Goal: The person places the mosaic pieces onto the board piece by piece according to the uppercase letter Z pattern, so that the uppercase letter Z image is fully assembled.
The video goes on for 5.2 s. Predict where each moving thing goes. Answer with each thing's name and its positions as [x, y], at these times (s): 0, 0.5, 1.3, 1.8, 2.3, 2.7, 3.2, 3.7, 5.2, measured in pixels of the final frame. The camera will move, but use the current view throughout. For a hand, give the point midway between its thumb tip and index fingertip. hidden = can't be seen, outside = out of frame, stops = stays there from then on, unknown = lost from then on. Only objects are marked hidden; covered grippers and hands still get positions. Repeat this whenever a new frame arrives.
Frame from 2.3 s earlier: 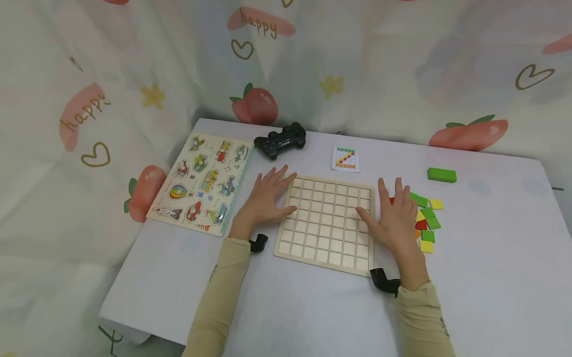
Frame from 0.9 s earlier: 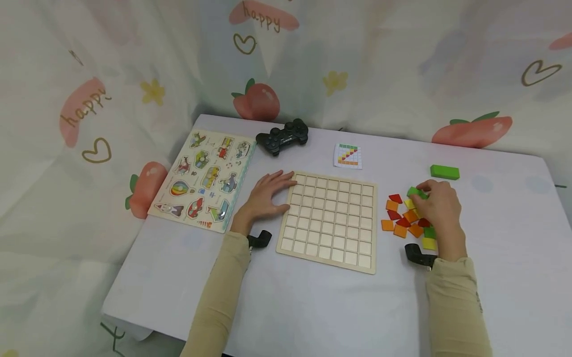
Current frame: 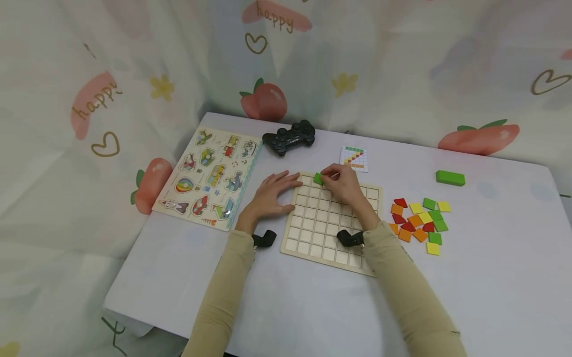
green square tile: [429, 203] [429, 203] [429, 203] [430, 203] [404, 184] [339, 180] [326, 184] stops
green square tile: [435, 215] [435, 215] [435, 215] [435, 215] [435, 215] [435, 215] [435, 215] hidden [420, 191]
right hand: [332, 176] [328, 181] [411, 191] [441, 205] [415, 184] [353, 179] [340, 182] [417, 185] [429, 189]

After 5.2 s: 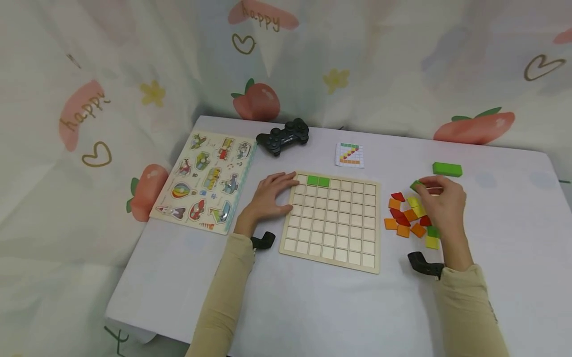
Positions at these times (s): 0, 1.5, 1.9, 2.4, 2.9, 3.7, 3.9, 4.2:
green square tile: [416, 185] [335, 184] stops
green square tile: [438, 219] [438, 219] [436, 221] [432, 218] [422, 197] [343, 185] stops

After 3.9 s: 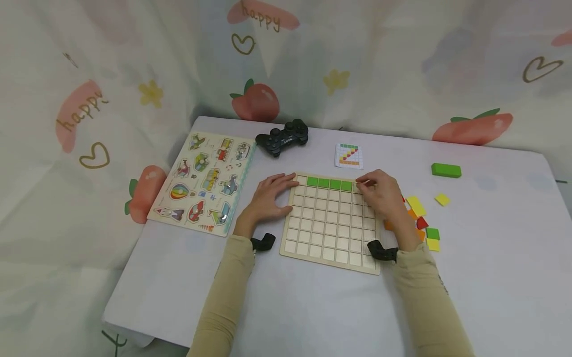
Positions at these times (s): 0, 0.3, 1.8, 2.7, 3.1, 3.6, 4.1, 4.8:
green square tile: [433, 234] hidden [357, 187] stops
red quarter-circle tile: [397, 197] [397, 197] [397, 197] [397, 197] [398, 197] [399, 195] [390, 196] [356, 197]
right hand: [368, 184] [414, 201] [372, 183] [403, 189] [406, 198] [404, 196] [398, 196] [366, 196]

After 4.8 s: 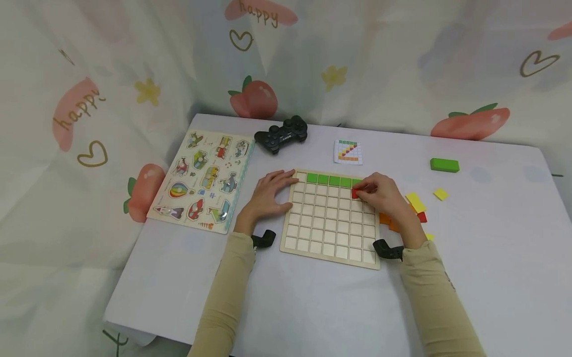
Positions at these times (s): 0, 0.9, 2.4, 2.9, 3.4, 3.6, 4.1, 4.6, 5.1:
red quarter-circle tile: [422, 217] [421, 218] [425, 216] [358, 197] [343, 202] stops
red quarter-circle tile: [396, 212] [396, 212] [396, 212] [396, 212] [396, 212] [396, 212] [395, 212] [395, 211] [371, 199]
right hand: [366, 192] [434, 218] [430, 216] [369, 198] [354, 200] [364, 198] [406, 215] [407, 211] [381, 197]

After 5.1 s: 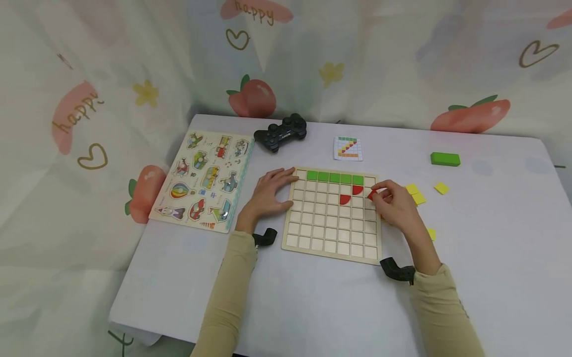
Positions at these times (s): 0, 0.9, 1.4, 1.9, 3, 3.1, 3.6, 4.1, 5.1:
red quarter-circle tile: [371, 195] [331, 209] stops
red quarter-circle tile: [405, 213] [405, 213] [404, 213] [401, 211] [343, 211] [331, 213] [317, 219] stops
yellow square tile: [412, 189] [412, 189] [412, 189] [412, 189] [412, 189] [412, 189] [412, 189] [412, 189] [347, 190]
right hand: [381, 193] [349, 204] [417, 212] [416, 213] [355, 210] [344, 214] [326, 222] [359, 199] [359, 193]

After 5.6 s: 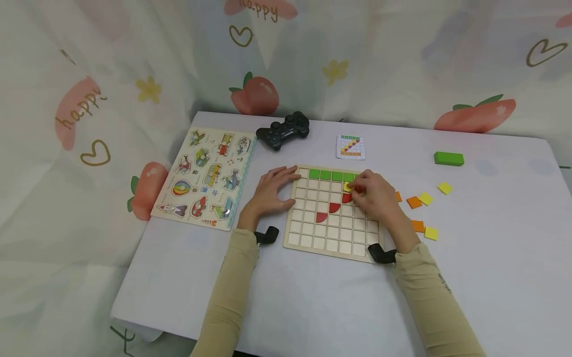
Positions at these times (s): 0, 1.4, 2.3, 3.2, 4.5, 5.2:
yellow square tile: [445, 188] [394, 181] [335, 197] stops
yellow square tile: [425, 198] [425, 198] [425, 198] [402, 190] [323, 207] [323, 207]
yellow square tile: [432, 233] [432, 233] [432, 233] [432, 233] [432, 233] [418, 221]
right hand: [360, 191] [403, 183] [363, 192] [408, 192] [418, 218] [421, 222]

